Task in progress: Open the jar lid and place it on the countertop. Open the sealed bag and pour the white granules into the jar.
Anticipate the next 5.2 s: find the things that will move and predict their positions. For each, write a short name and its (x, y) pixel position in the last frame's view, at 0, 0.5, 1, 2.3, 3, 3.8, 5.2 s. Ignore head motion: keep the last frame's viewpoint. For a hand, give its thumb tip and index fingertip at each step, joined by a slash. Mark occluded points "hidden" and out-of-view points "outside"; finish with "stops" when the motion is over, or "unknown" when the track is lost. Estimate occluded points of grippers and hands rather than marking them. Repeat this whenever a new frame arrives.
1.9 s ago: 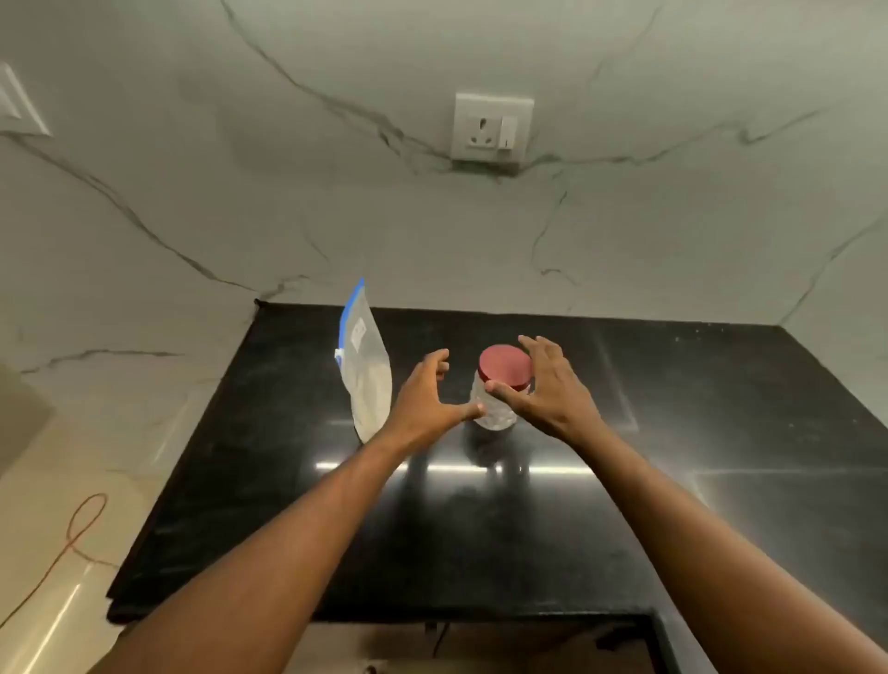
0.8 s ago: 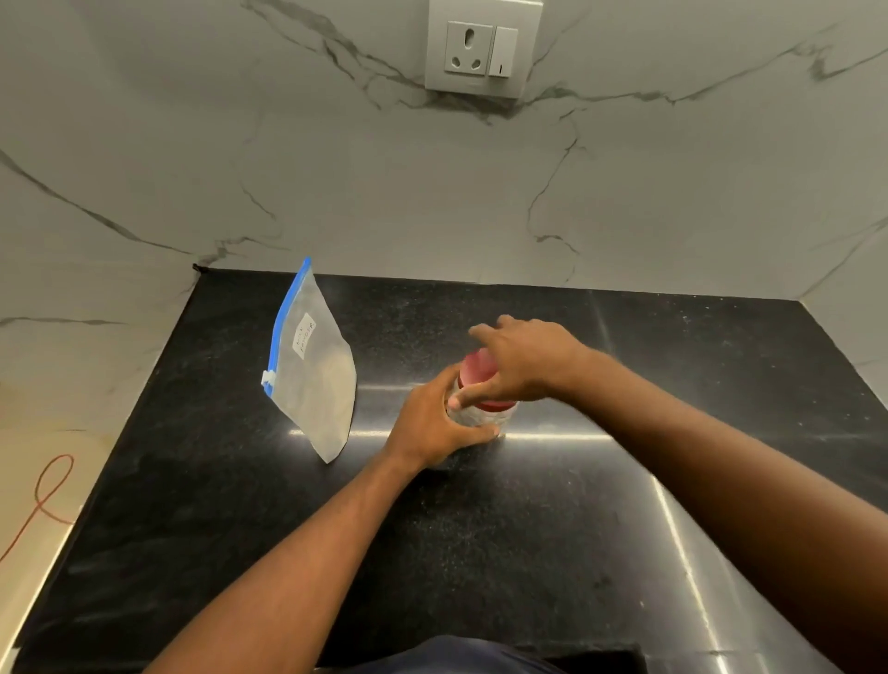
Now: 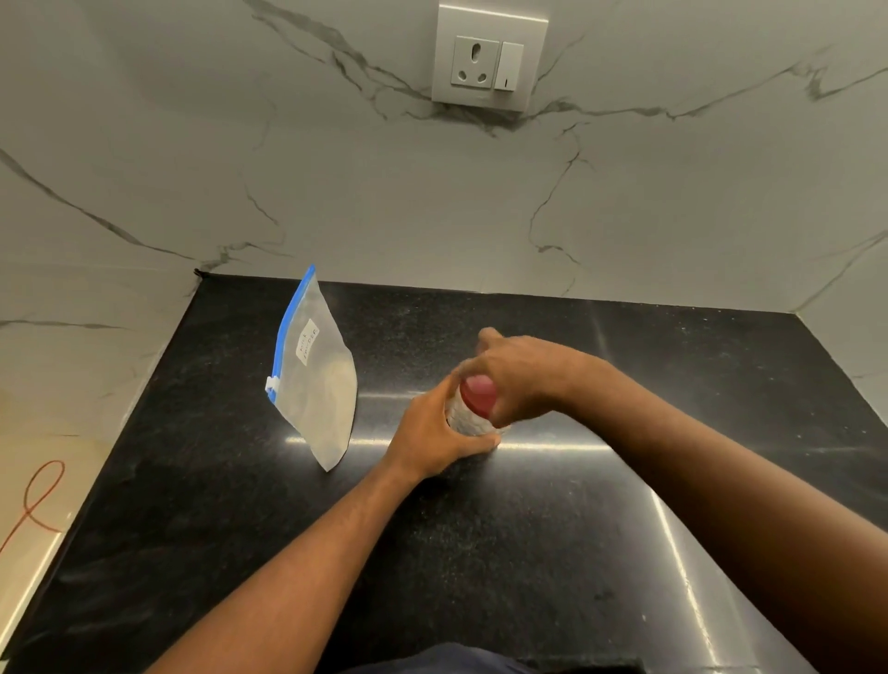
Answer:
red jar lid: (481, 392) (478, 389) (557, 386) hidden (542, 421) stops
clear zip bag with blue seal: (315, 371) (315, 371) (315, 371) (319, 399) (319, 390) (321, 380) (328, 387)
left hand: (500, 441)/(478, 378) (502, 437)/(475, 375) (505, 438)/(476, 378) (283, 402)/(263, 401) (270, 403)/(255, 395) (224, 318)/(240, 333) (298, 305)/(297, 311)
right hand: (484, 418)/(452, 377) (480, 417)/(452, 364) (537, 404)/(570, 407) (285, 382)/(232, 366) (291, 354)/(257, 346) (326, 280)/(333, 288) (344, 330)/(355, 339)

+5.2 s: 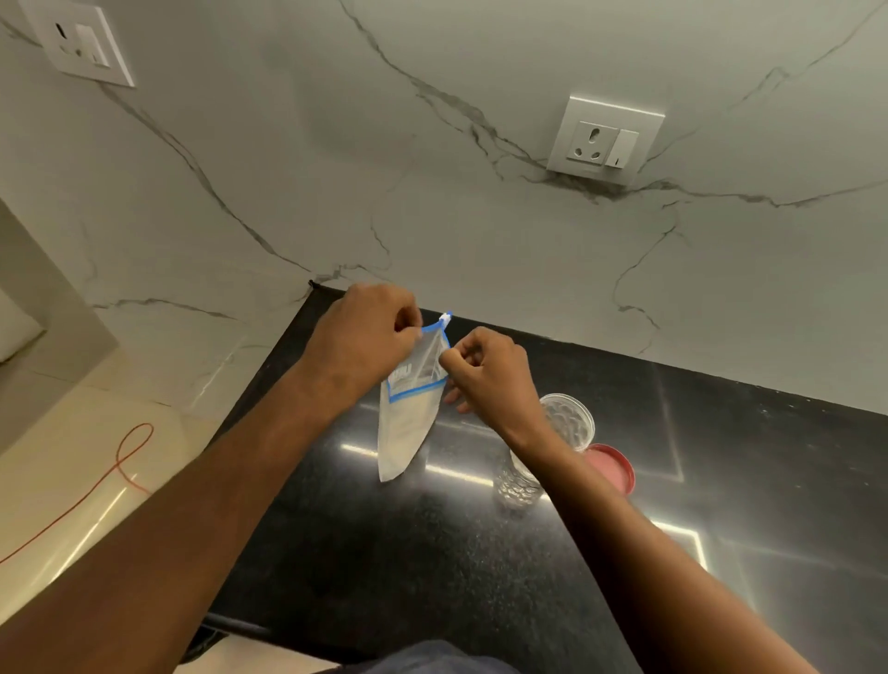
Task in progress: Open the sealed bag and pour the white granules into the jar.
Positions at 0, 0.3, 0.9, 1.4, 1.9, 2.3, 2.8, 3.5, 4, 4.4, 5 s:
clear zip bag with blue seal: (412, 400) (406, 408) (509, 308) (668, 356) (707, 407) (686, 413) (672, 402) (675, 397) (673, 390) (662, 391) (656, 395)
left hand: (413, 324)/(411, 329) (450, 334)/(428, 356) (569, 232)/(547, 261) (747, 282)/(745, 302) (651, 352)/(655, 366) (608, 363)/(614, 375) (586, 358)/(594, 363) (584, 358)/(595, 355) (572, 368)/(583, 355) (567, 370)/(572, 351) (563, 374)/(567, 356)
right hand: (445, 352)/(453, 362) (439, 357)/(435, 366) (576, 326)/(562, 351) (723, 402)/(733, 395) (832, 406)/(842, 410) (808, 388)/(842, 401) (781, 389)/(810, 367) (792, 372)/(815, 353) (785, 349)/(806, 329) (768, 346)/(787, 319) (760, 341)/(777, 313)

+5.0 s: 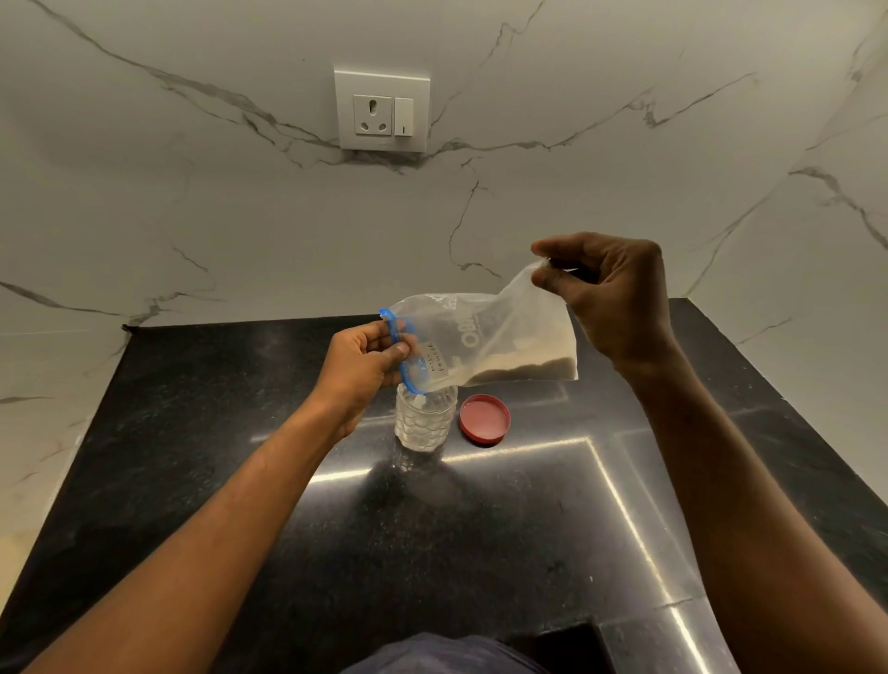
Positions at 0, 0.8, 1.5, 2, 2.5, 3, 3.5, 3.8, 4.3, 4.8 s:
left hand: (407, 345)/(408, 326) (411, 349)/(413, 331) (513, 310)/(510, 312) (497, 310)/(482, 272) (403, 357)/(403, 346) (409, 363)/(414, 324) (411, 378)/(414, 341) (408, 380)/(416, 364) stops
right hand: (540, 267)/(547, 240) (545, 276)/(548, 247) (537, 305)/(549, 259) (527, 338)/(531, 339) (535, 312)/(524, 328) (535, 308)/(528, 317) (532, 301)/(531, 306) (527, 298)/(528, 303) (533, 289)/(533, 291) (531, 290)/(534, 292)

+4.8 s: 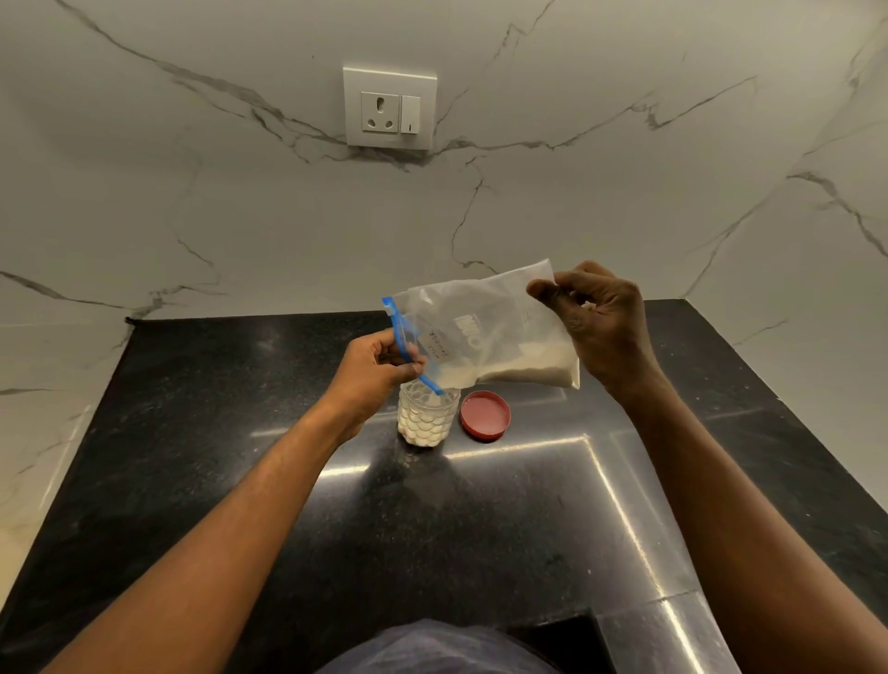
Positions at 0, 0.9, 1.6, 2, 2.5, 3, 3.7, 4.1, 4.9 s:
clear zip bag with blue seal: (483, 329) (480, 327) (473, 340) (486, 349) (478, 339) (476, 335) (473, 329) (463, 332) (461, 326)
left hand: (415, 368)/(418, 355) (410, 363)/(415, 349) (426, 360)/(380, 296) (510, 301)/(501, 307) (414, 301)/(383, 281) (407, 358)/(414, 332) (407, 365)/(415, 347) (404, 368)/(413, 353) (400, 371)/(408, 357)
right hand: (536, 286)/(538, 288) (531, 285)/(528, 284) (516, 297)/(512, 301) (527, 321)/(527, 316) (535, 337)/(530, 354) (531, 336)/(527, 345) (531, 314)/(527, 333) (525, 315)/(519, 332) (519, 347)/(531, 305)

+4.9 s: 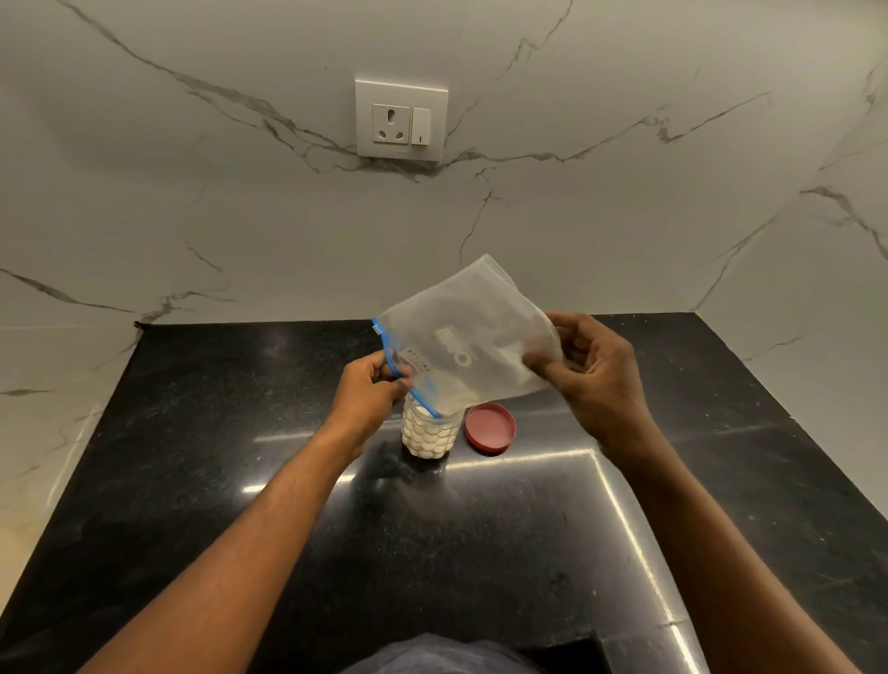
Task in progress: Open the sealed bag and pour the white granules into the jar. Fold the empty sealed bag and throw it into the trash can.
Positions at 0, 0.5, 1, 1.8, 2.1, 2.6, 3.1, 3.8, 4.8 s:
clear zip bag with blue seal: (468, 339) (460, 348) (455, 338) (445, 349) (459, 337) (453, 338) (461, 344) (497, 327) (480, 462)
left hand: (405, 382)/(413, 368) (404, 387)/(409, 371) (403, 389)/(410, 373) (407, 392)/(408, 377) (405, 393)/(408, 380) (402, 390)/(404, 379) (408, 385)/(413, 371) (434, 341)/(428, 324) (476, 322)/(485, 347)
right hand: (526, 362)/(539, 319) (523, 351)/(525, 341) (509, 339)/(508, 342) (466, 378)/(480, 355) (480, 364)/(501, 333) (515, 340)/(534, 297) (495, 306)/(496, 306) (548, 299)/(548, 295) (488, 317)/(473, 351)

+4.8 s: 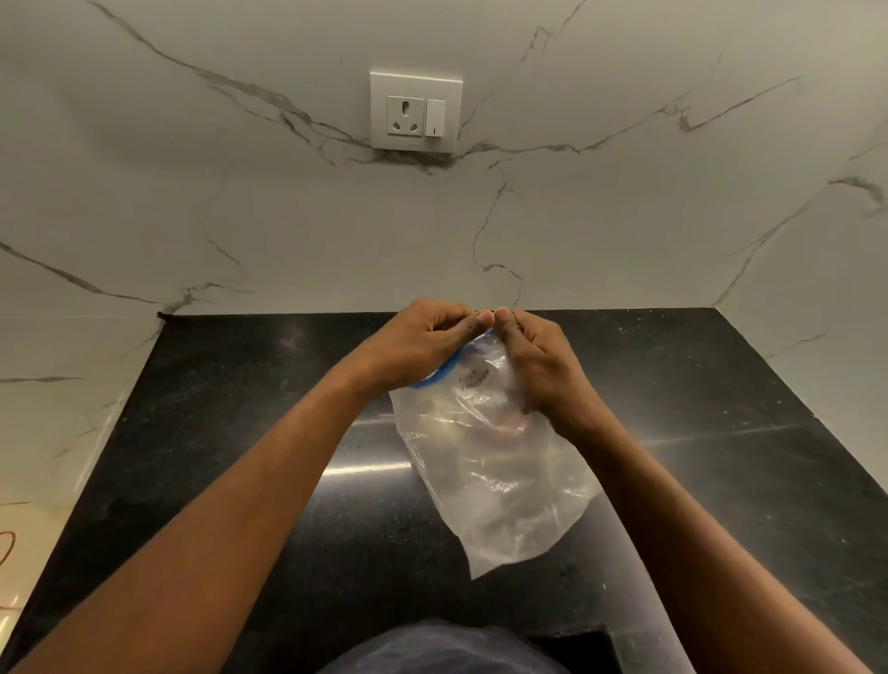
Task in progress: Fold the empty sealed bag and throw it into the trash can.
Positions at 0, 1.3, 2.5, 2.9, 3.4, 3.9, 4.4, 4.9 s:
clear zip bag with blue seal: (490, 452) (505, 406) (453, 366) (467, 389) (439, 402) (432, 388) (401, 413) (103, 584)
left hand: (488, 313)/(496, 337) (456, 363)/(465, 364) (418, 354)/(425, 347) (448, 401)/(453, 380) (430, 356)/(461, 366) (408, 359)/(432, 362) (371, 388)/(361, 386) (31, 583)/(27, 573)
right hand: (500, 307)/(485, 342) (554, 295)/(535, 322) (530, 359)/(494, 361) (482, 369)/(491, 352) (448, 416)/(451, 355) (448, 423)/(462, 334) (420, 409)/(410, 404) (136, 601)/(129, 594)

